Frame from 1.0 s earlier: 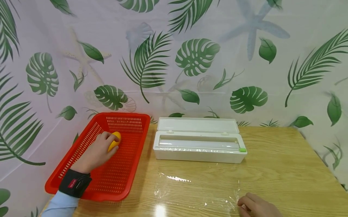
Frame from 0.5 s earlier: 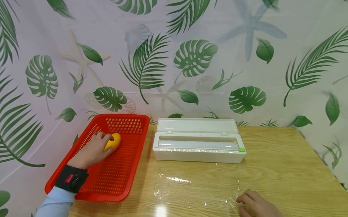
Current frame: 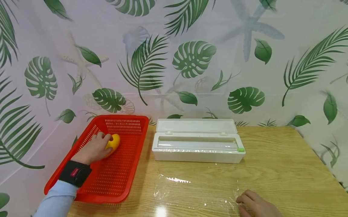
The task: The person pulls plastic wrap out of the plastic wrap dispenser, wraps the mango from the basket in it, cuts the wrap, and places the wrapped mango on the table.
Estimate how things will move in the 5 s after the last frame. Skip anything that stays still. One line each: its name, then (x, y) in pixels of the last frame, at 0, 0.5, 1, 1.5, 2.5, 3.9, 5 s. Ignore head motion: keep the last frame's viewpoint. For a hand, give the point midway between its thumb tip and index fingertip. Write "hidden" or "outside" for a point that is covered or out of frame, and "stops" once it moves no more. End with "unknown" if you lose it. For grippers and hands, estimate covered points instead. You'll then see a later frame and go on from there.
yellow mango: (111, 143) (111, 145) (110, 145) (111, 145) (110, 145) (110, 154) (109, 141)
left hand: (123, 142) (121, 141) (119, 145) (122, 147) (122, 145) (126, 148) (123, 137)

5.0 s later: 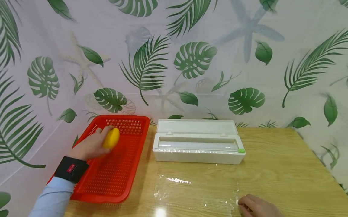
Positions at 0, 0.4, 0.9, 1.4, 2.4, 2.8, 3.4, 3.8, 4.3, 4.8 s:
yellow mango: (109, 140) (119, 136) (147, 144) (182, 164) (200, 180) stops
left hand: (123, 137) (132, 134) (158, 143) (190, 161) (208, 177) (206, 177) (197, 180) (195, 191) (195, 214) (174, 191)

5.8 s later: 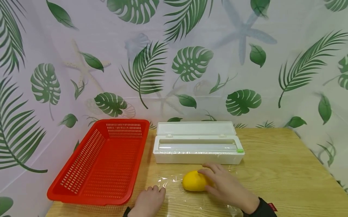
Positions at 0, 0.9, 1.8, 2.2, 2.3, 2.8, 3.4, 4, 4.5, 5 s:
clear plastic wrap sheet: (197, 192) (197, 190) (205, 184) (206, 184) (206, 184) (207, 184) (206, 184) (208, 184) stops
left hand: (167, 187) (177, 176) (205, 174) (209, 172) (207, 172) (206, 176) stops
right hand: (205, 174) (200, 174) (203, 170) (204, 170) (204, 171) (207, 171) (207, 171) (226, 202) (235, 214) (231, 207)

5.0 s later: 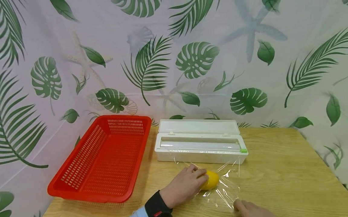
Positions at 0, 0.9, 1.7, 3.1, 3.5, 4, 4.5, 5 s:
clear plastic wrap sheet: (212, 184) (212, 184) (206, 177) (203, 172) (203, 171) stops
left hand: (208, 176) (208, 176) (208, 175) (207, 175) (206, 175) (207, 175) (206, 173) (204, 171)
right hand: (233, 208) (242, 196) (220, 166) (204, 161) (208, 161) (210, 168) (209, 166) (207, 162)

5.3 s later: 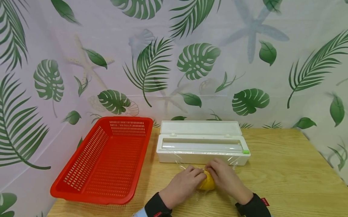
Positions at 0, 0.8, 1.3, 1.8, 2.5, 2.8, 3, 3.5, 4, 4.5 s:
yellow mango: (205, 180) (205, 179) (205, 179) (204, 177) (204, 172) stops
left hand: (206, 174) (204, 174) (205, 172) (204, 169) (205, 165) (206, 166) (205, 166) stops
right hand: (209, 164) (209, 160) (214, 174) (211, 171) (207, 168) stops

